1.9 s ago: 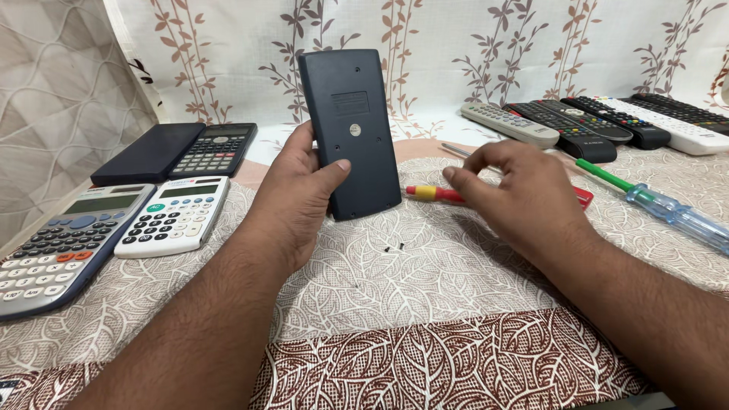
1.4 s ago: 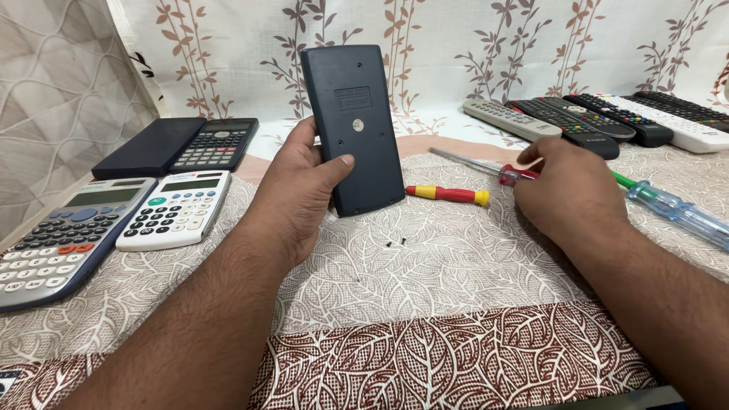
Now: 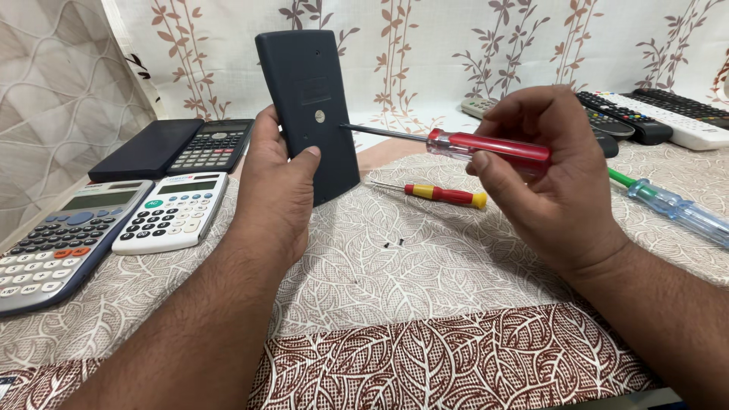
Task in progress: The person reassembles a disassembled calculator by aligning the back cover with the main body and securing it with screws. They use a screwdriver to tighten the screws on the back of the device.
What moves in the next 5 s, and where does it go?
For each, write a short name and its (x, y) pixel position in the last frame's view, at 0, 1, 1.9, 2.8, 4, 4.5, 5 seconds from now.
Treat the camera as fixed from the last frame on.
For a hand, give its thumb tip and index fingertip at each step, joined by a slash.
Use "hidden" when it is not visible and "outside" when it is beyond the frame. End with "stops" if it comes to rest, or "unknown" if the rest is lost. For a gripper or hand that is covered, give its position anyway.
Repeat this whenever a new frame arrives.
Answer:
dark blue-gray calculator with round sticker: (311, 117) (313, 121) (318, 123) (329, 119) stops
left hand: (316, 150)/(297, 105) (316, 151)/(307, 107) (320, 151)/(308, 110) (327, 152)/(322, 108) (330, 151)/(326, 108) (326, 152)/(325, 109) (327, 154)/(320, 113)
right hand: (480, 157)/(500, 120) (483, 149)/(511, 115) (466, 149)/(488, 127) (477, 151)/(528, 102) (484, 152)/(523, 104) (482, 153)/(503, 108) (484, 159)/(509, 116)

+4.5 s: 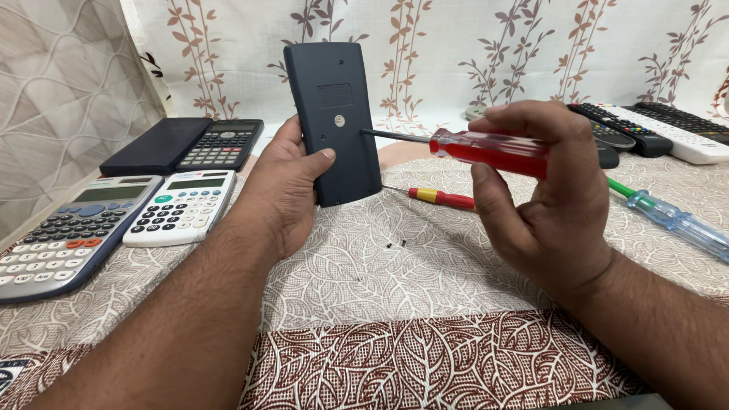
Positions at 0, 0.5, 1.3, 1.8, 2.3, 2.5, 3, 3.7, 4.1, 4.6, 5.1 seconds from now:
dark blue-gray calculator with round sticker: (335, 123) (337, 123) (338, 120) (337, 121) (337, 122) (336, 122) (338, 122) (341, 124) (346, 133) stops
large screwdriver with translucent red handle: (460, 145) (463, 145) (463, 144) (467, 139) (467, 139) (469, 137) (474, 136) (474, 142) (481, 139) (478, 140) (527, 110)
right hand: (486, 157)/(507, 114) (487, 164)/(513, 123) (465, 150)/(499, 126) (483, 156)/(524, 126) (498, 157)/(521, 121) (494, 154)/(528, 116) (495, 156)/(539, 109) (515, 154)/(534, 122) (521, 138)/(554, 117) (493, 135)/(539, 115) (542, 114)/(583, 99)

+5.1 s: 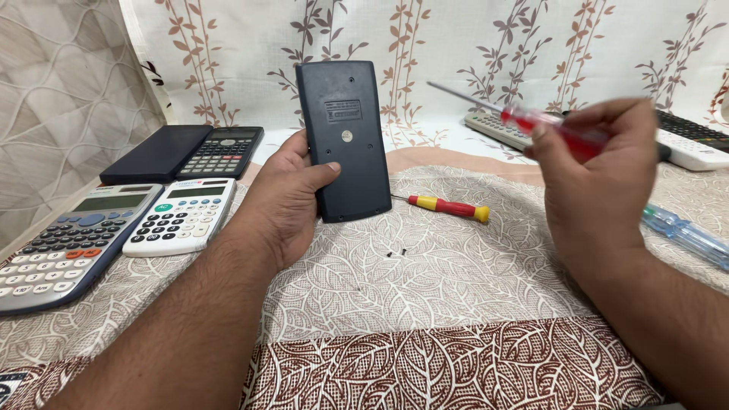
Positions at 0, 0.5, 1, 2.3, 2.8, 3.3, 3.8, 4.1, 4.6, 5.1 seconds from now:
dark blue-gray calculator with round sticker: (345, 140) (350, 142) (349, 147) (352, 148) (354, 150) stops
large screwdriver with translucent red handle: (529, 121) (506, 178) (518, 182) stops
tiny black screw: (403, 252) (403, 252) (403, 252) hidden (405, 201) (398, 200) (400, 201) (401, 198) (402, 191) (406, 185)
left hand: (340, 165)/(344, 130) (344, 168)/(345, 132) (339, 165)/(347, 134) (345, 187)/(336, 139) (347, 187)/(342, 143) (347, 185)/(339, 148) (348, 176)/(349, 156) (349, 173)/(350, 154) (344, 169)/(354, 149) (341, 166)/(352, 154)
right hand: (543, 124)/(584, 109) (517, 198)/(528, 194) (456, 201)/(457, 189) (431, 193)/(430, 193) (417, 191)/(416, 184) (403, 199)/(405, 200) (405, 201)/(404, 200) (406, 199)/(406, 199) (407, 192)/(409, 190) (413, 184)/(416, 183)

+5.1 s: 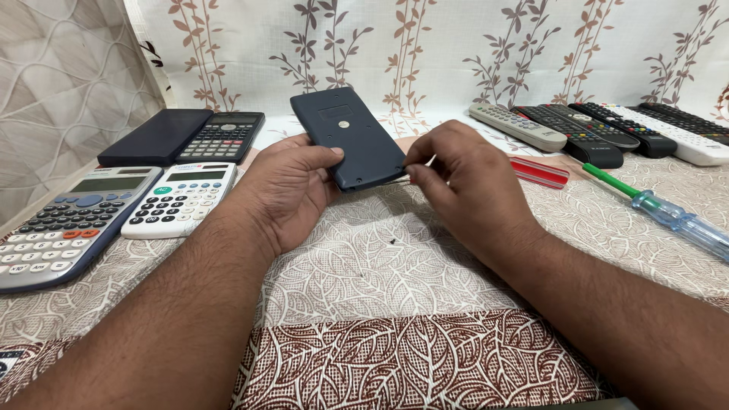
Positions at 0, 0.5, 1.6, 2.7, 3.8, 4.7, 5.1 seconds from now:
dark blue-gray calculator with round sticker: (347, 137) (352, 141) (354, 138) (351, 138) (333, 137) stops
small red and yellow screwdriver: (429, 173) (429, 173) (429, 173) (429, 173) (458, 152) (444, 158) (442, 158)
left hand: (338, 149)/(350, 137) (344, 149)/(352, 137) (346, 151)/(350, 132) (340, 158)/(347, 132) (328, 163)/(331, 133) stops
right hand: (412, 169)/(415, 168) (411, 176)/(417, 171) (410, 181)/(415, 178) (453, 158)/(441, 137) (470, 147)/(487, 122) (452, 159)/(461, 133) (449, 159)/(457, 135)

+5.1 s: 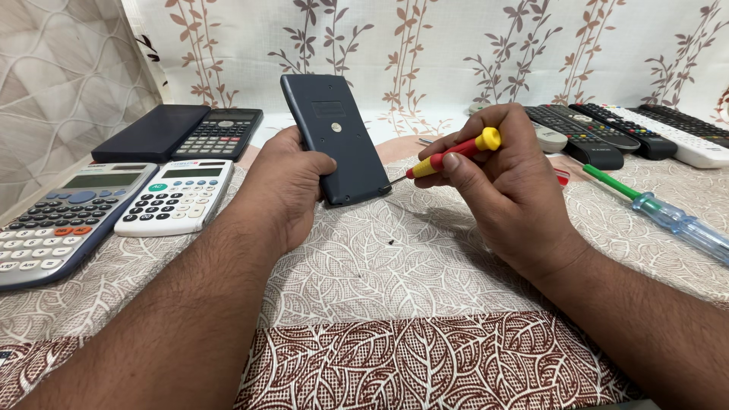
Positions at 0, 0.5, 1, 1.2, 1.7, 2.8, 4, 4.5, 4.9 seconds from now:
small red and yellow screwdriver: (444, 157) (442, 160) (440, 160) (441, 161) (440, 163) (442, 169) stops
right hand: (452, 158)/(460, 134) (451, 161)/(458, 138) (449, 160)/(456, 139) (440, 162)/(456, 134) (445, 173)/(440, 138) (440, 170)/(450, 142) (439, 170)/(451, 146) (451, 168)/(453, 144) (440, 168)/(442, 136)

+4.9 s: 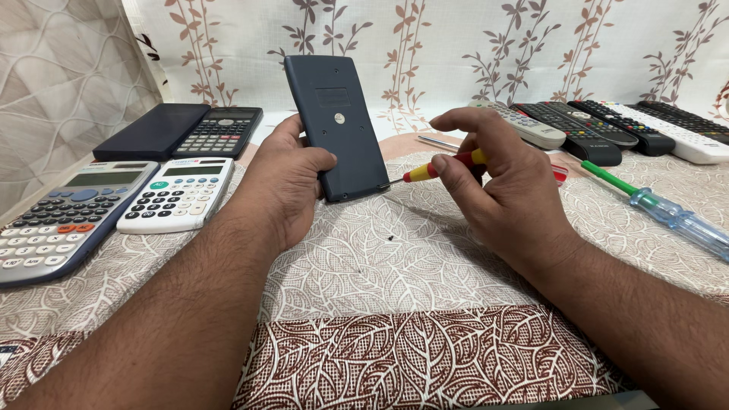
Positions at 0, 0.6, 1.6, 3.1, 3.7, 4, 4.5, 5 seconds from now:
right hand: (438, 164)/(441, 131) (438, 165)/(447, 147) (445, 170)/(447, 133) (444, 171)/(450, 154) (438, 165)/(450, 163) (440, 166)/(450, 158) (441, 166)/(454, 159) (442, 167)/(457, 165)

